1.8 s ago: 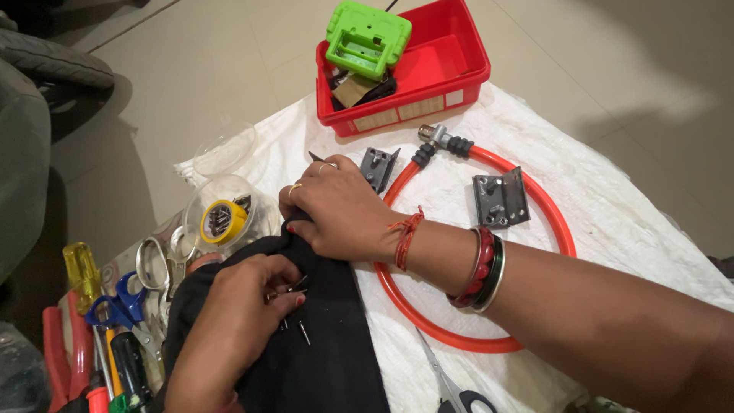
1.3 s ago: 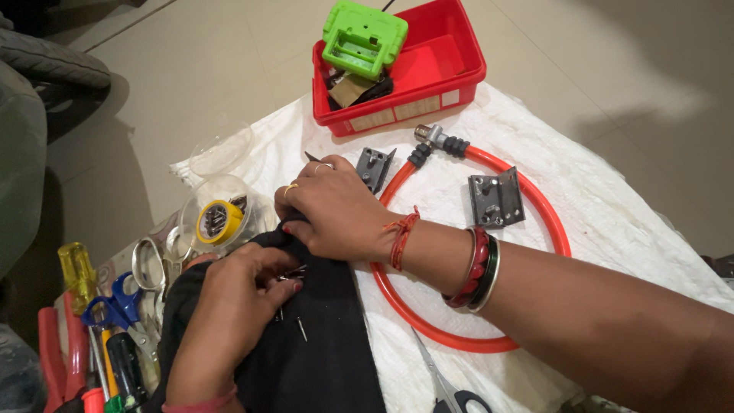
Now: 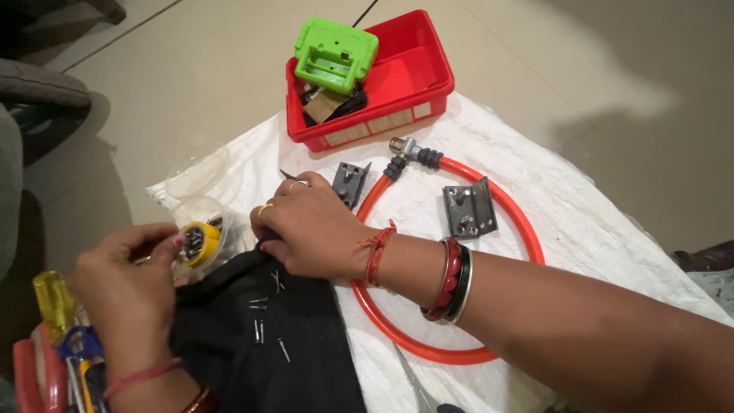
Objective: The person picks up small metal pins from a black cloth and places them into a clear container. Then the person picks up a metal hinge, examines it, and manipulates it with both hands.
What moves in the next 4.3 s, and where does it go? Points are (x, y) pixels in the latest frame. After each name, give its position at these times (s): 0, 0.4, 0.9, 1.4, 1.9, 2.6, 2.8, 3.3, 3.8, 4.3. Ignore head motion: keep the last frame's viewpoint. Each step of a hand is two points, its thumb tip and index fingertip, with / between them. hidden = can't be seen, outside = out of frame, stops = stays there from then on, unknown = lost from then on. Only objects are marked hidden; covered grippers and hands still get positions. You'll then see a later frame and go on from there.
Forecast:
bunch of small metal pins: (179, 235) (193, 238) (161, 224) (179, 232) (190, 245) hidden hidden hidden hidden hidden
left hand: (176, 238)/(171, 231) (189, 238)/(186, 232) (158, 234)/(151, 231) (169, 234)/(164, 236) (188, 256)/(174, 255) (168, 278)/(176, 258) (178, 271)/(181, 246) (171, 276)/(179, 255) (189, 272)/(180, 252) (172, 279)/(181, 252)

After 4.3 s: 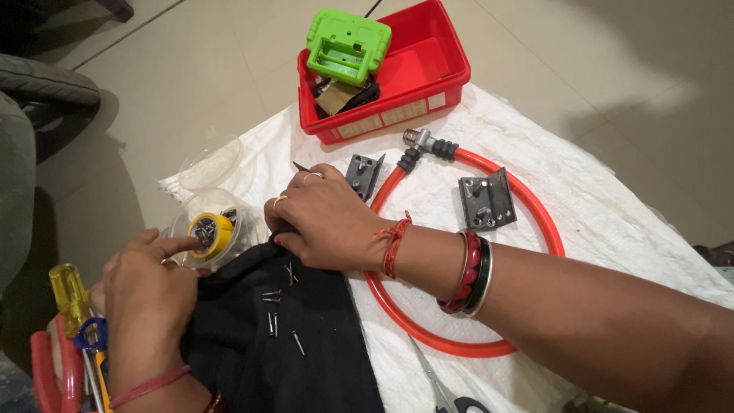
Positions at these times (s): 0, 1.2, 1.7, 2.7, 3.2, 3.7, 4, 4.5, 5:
bunch of small metal pins: (281, 287) (281, 287) (281, 287) (281, 277) (274, 294) (278, 291) (282, 288) (258, 280) (204, 226)
left hand: (181, 274)/(191, 247) (190, 269)/(196, 242) (203, 268)/(201, 233) (290, 276)/(275, 282) (274, 299)/(261, 291) (283, 295)/(266, 292) (285, 292)/(266, 294) (255, 290)/(253, 287) (193, 228)/(185, 222)

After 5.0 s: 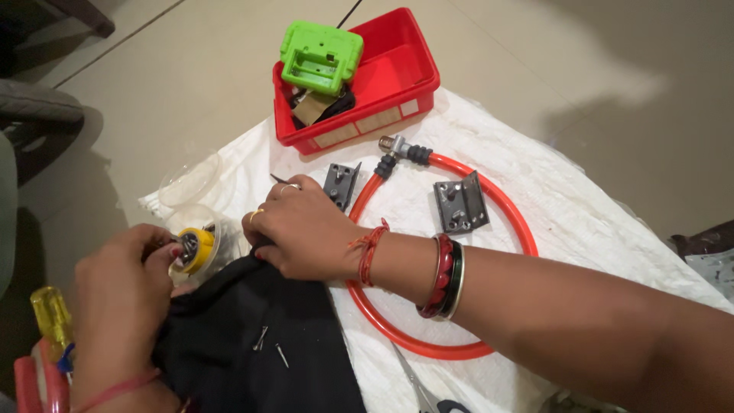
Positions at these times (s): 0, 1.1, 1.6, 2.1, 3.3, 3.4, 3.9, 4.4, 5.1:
bunch of small metal pins: (183, 244) (173, 260) hidden hidden hidden hidden hidden hidden hidden
left hand: (173, 246)/(165, 240) (154, 246)/(152, 243) (140, 277)/(167, 246) (188, 285)/(179, 243) (166, 278)/(185, 245) (170, 277)/(187, 241) (180, 277)/(191, 247) (144, 275)/(149, 263) (184, 271)/(167, 274)

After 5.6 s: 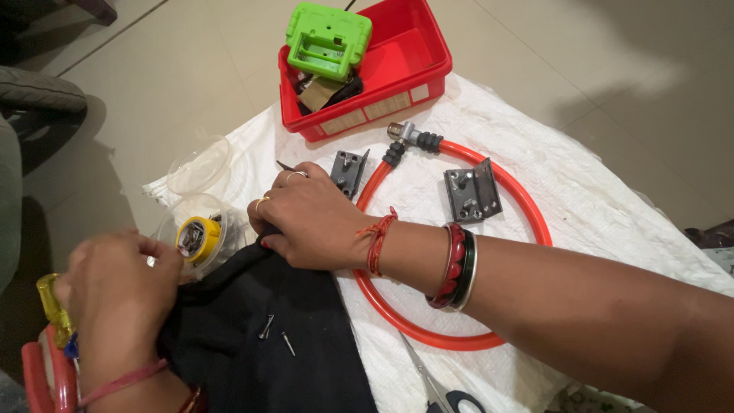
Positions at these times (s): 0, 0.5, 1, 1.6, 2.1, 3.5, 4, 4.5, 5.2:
pair of small metal pins: (266, 327) (266, 327) (266, 327) (267, 327) (274, 327) (276, 318) (168, 252) (187, 241) hidden
small metal pin: (288, 344) (288, 344) (288, 344) (288, 344) (288, 344) (277, 320) (169, 253) (190, 245) hidden
left hand: (165, 249)/(153, 259) (159, 243)/(161, 242) (164, 257)/(179, 235) (266, 326)/(253, 325) (268, 331)/(244, 327) (275, 311)/(273, 304) (155, 245)/(145, 245) (177, 244)/(162, 241) (139, 219)/(175, 232)

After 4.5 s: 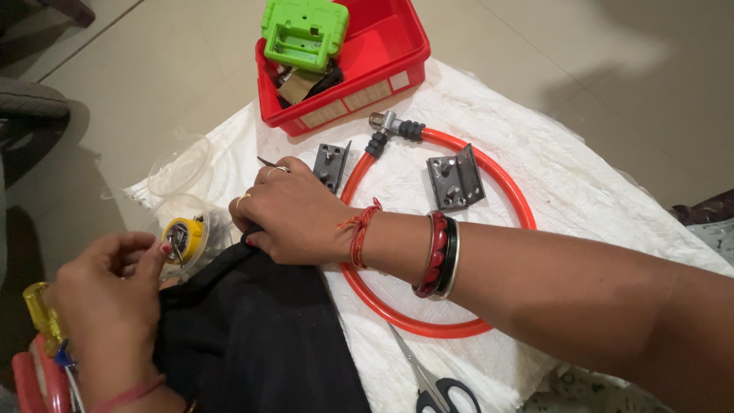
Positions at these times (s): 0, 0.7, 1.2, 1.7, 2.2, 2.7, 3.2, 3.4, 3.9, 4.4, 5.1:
left hand: (161, 247)/(146, 245) (117, 223)/(158, 235) (101, 226)/(140, 252) (116, 226)/(159, 228) (101, 230)/(158, 232) (110, 239)/(157, 263) (133, 241)/(130, 235) (151, 256)/(171, 269) (130, 258)/(116, 270) (168, 272)/(153, 252) (185, 258)/(170, 218)

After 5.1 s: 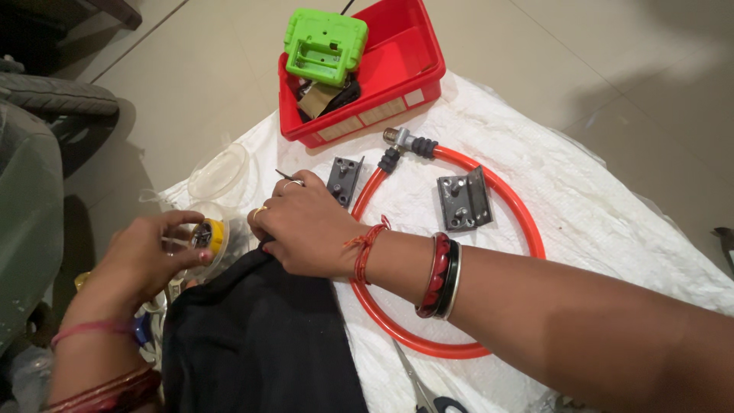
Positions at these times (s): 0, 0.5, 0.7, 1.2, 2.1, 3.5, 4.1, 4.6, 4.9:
left hand: (208, 259)/(196, 222) (225, 248)/(203, 224) (219, 256)/(204, 224) (213, 238)/(202, 214) (193, 265)/(194, 251) (188, 270)/(168, 270) (188, 271)/(168, 271) (201, 264)/(200, 255) (204, 266)/(200, 248)
right hand: (268, 253)/(269, 240) (271, 264)/(217, 232) (271, 263)/(216, 230) (275, 259)/(216, 228) (274, 256)/(220, 228) (273, 255)/(214, 228) (275, 255)/(217, 227) stops

